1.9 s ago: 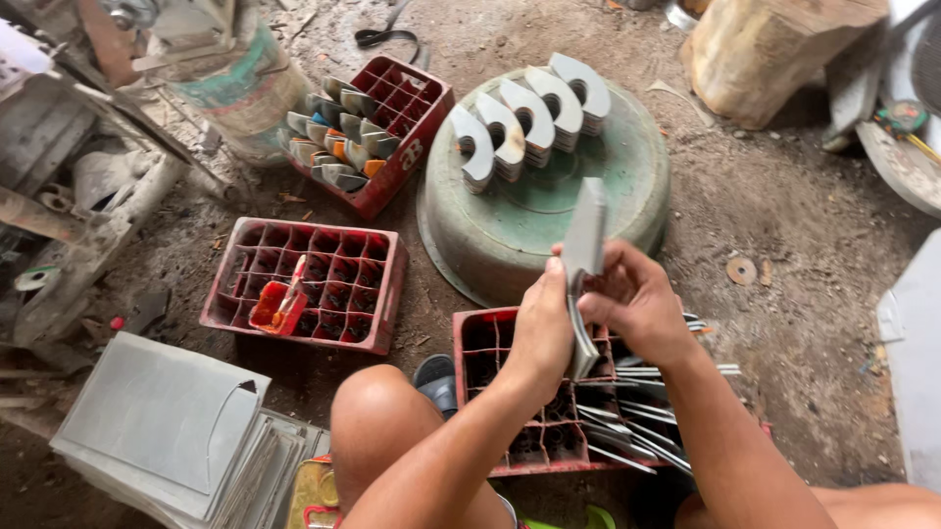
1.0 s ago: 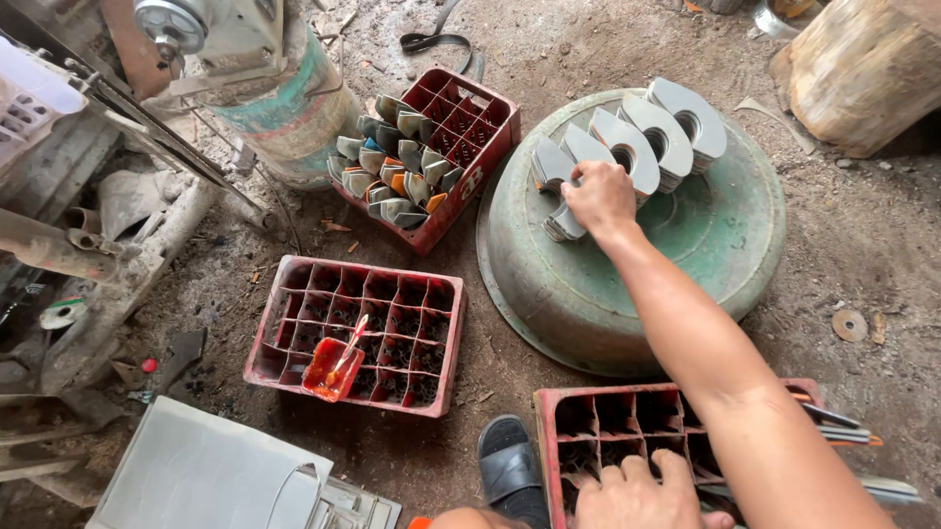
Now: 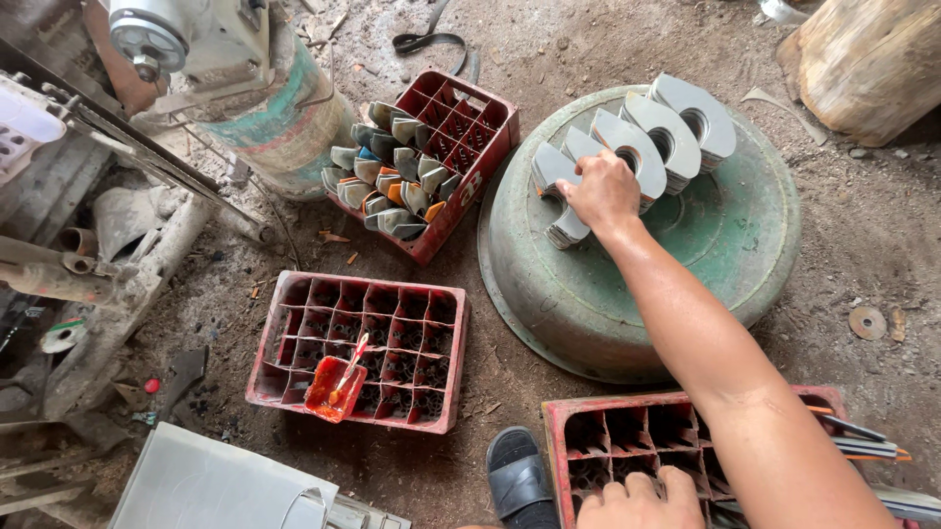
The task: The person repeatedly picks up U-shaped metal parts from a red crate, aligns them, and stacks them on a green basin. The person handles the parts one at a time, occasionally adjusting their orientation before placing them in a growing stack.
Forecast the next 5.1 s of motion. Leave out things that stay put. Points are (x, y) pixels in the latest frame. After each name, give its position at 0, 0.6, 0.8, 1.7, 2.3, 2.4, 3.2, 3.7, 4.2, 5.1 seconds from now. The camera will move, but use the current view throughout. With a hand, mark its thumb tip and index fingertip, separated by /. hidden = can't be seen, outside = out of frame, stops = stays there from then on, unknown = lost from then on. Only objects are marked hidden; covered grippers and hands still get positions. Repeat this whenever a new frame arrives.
grey U-shaped metal plate bundle: (566, 182) (600, 200) stops
grey and orange U-shaped plate bundle: hidden outside outside (921, 488) (918, 500) (927, 504) (894, 502) (916, 514) (894, 502) outside
left hand: (670, 486)/(652, 481) outside outside (769, 422)/(781, 392) (756, 416)/(774, 420) (762, 424)/(780, 424) (751, 433)/(779, 412) (790, 470)/(794, 451) (776, 470)/(791, 452) (920, 464)/(882, 385)
right hand: (560, 185)/(578, 172) (807, 270)/(816, 264) (866, 351)/(865, 343) (831, 432)/(831, 411) (848, 462)/(844, 440) (851, 462)/(847, 442) (828, 463)/(825, 443) (830, 452)/(811, 433) (834, 447)/(805, 432) outside

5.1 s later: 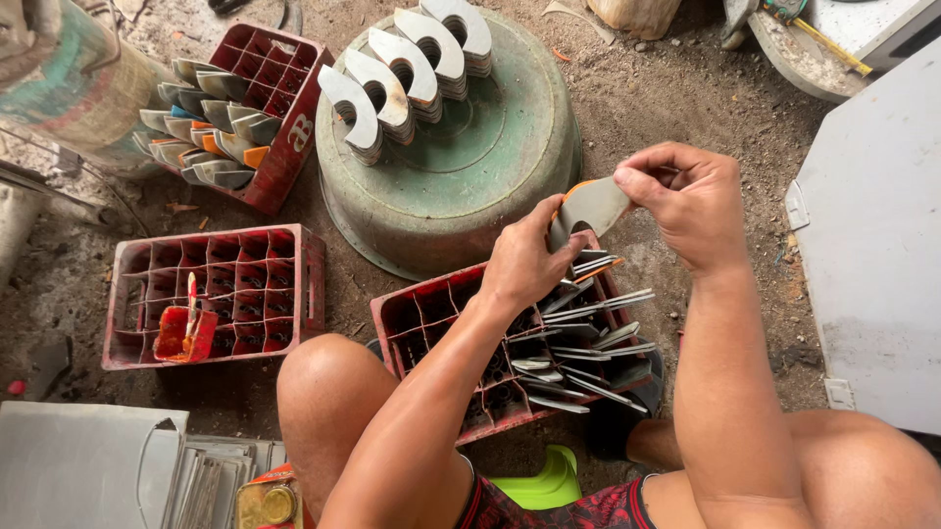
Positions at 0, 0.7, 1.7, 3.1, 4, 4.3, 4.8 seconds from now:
grey and orange U-shaped plate bundle: (588, 209) (504, 237) (481, 262) (500, 282) (517, 280) (525, 276) (532, 274)
left hand: (582, 242)/(561, 194) (513, 284)/(509, 237) (484, 272)/(507, 269) (502, 295)/(518, 304) (488, 275)/(515, 322) (492, 274)/(511, 326) (507, 256)/(532, 260)
right hand: (616, 181)/(616, 166) (514, 246)/(495, 175) (472, 263)/(460, 157) (495, 272)/(483, 203) (565, 148)/(528, 224) (560, 148)/(537, 223) (573, 134)/(542, 221)

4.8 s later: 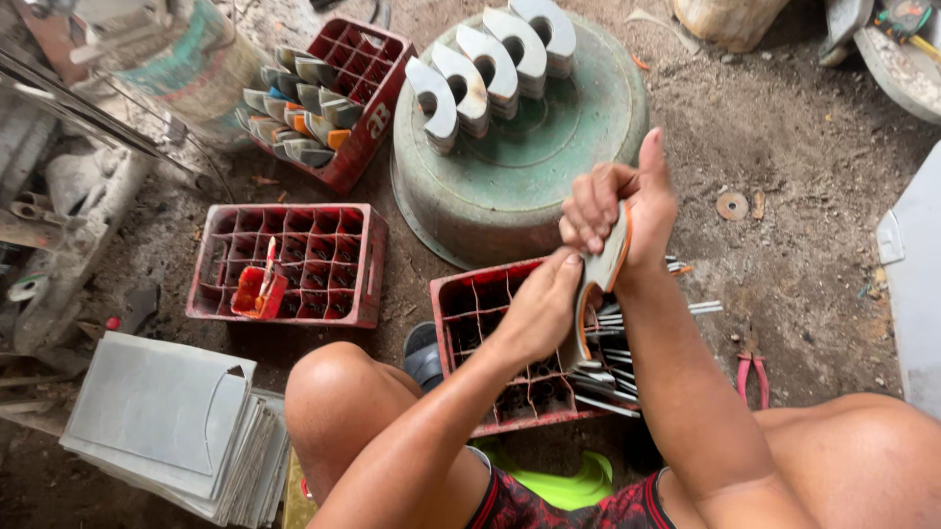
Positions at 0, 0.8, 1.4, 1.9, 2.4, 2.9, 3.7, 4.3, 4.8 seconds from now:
grey and orange U-shaped plate bundle: (600, 273) (550, 232) (565, 245) (559, 256) (562, 257) (565, 258) (573, 282) (570, 254) (584, 253)
single grey U-shaped metal plate: hidden (619, 248) (649, 237) (591, 240) (575, 261) hidden hidden hidden hidden
left hand: (577, 253)/(600, 261) (555, 246)/(548, 226) (572, 252)/(569, 227) (571, 252)/(572, 232) (568, 257)/(566, 229) (571, 262)/(567, 230) (586, 278)/(588, 261) (576, 271)/(572, 253) (532, 244)/(573, 266)
right hand: (662, 138)/(617, 222) (646, 253)/(648, 247) (711, 153)/(709, 163) (600, 213)/(601, 173) (579, 234)/(568, 192) (577, 234)/(569, 193) (576, 272)/(574, 188) (557, 245)/(554, 179) (592, 213)/(582, 182)

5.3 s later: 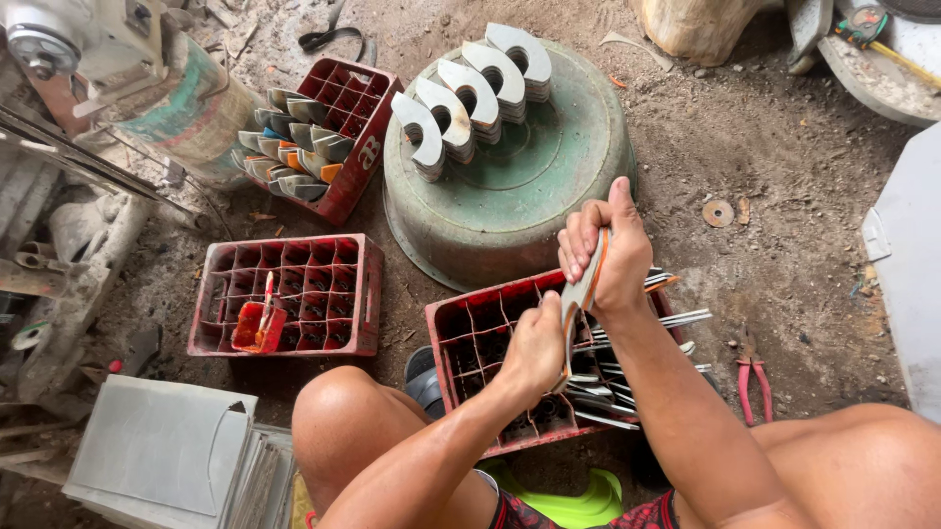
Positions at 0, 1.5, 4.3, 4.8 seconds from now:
grey and orange U-shaped plate bundle: (581, 291) (542, 276) (536, 61) (536, 61)
left hand: (551, 287)/(569, 335) (512, 265)/(540, 327) unknown
right hand: (634, 178)/(599, 244) (587, 170)/(575, 217) (557, 70)/(570, 50) (645, 203)/(647, 194)

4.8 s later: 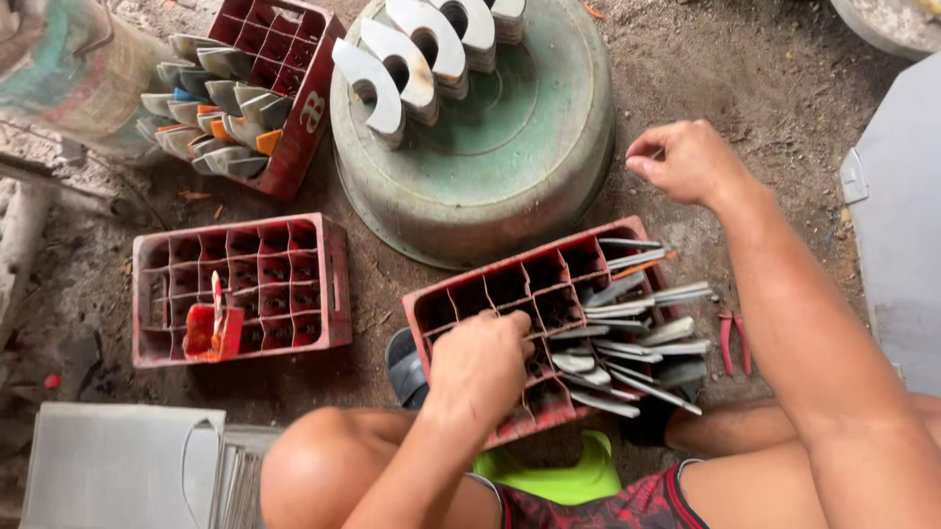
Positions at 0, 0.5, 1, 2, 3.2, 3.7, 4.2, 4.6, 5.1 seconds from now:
grey U-shaped metal plate bundle: hidden (577, 333) (573, 345) (527, 294) (553, 304) (550, 308) (554, 320) (549, 320) (545, 295)
left hand: (526, 346)/(515, 344) (544, 364)/(549, 359) (562, 375)/(565, 367) (527, 329)/(510, 260) (556, 329)/(536, 269) (569, 331)/(562, 285) (561, 330)/(569, 324) (554, 320)/(568, 318) (518, 300)/(550, 304)
right hand: (629, 166)/(630, 155) (607, 342)/(599, 322) (595, 346)/(589, 333) (641, 289)/(636, 270) (581, 307)/(540, 255) (565, 293)/(527, 249) (557, 294)/(540, 197) (546, 318)/(527, 223) (550, 260)/(524, 220)

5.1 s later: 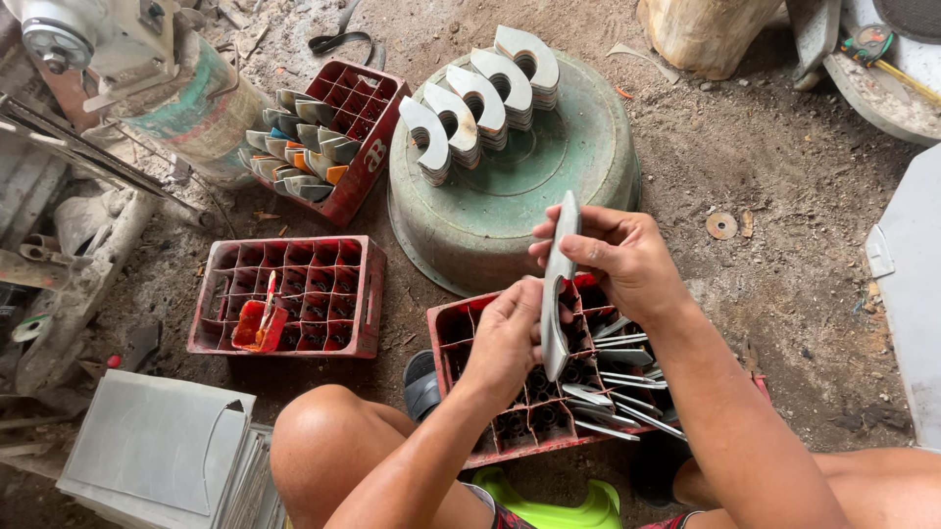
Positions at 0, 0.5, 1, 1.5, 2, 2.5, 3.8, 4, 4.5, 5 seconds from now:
grey U-shaped metal plate bundle: (557, 282) (587, 320) (581, 308) (525, 269) (538, 271) (543, 280) (557, 302) (558, 302) (553, 308) (581, 324)
pale U-shaped metal plate: hidden hidden hidden (585, 383) (591, 285) (604, 245) (566, 304) hidden hidden hidden
left hand: (535, 285)/(563, 296) (576, 319)/(587, 356) (557, 299)/(579, 317) (529, 290)/(534, 276) (545, 288)/(537, 271) (558, 286)/(560, 263) (565, 307)/(565, 277) (567, 308)/(567, 278) (564, 308)/(568, 285) (589, 331)/(596, 325)
right hand: (562, 246)/(546, 218) (630, 196)/(604, 257) (611, 198)/(589, 251) (598, 388)/(606, 383) (621, 284)/(620, 276) (605, 256)/(604, 215) (564, 259)/(552, 233) (562, 259)/(551, 234) (552, 259)/(542, 235) (565, 310)/(554, 229)

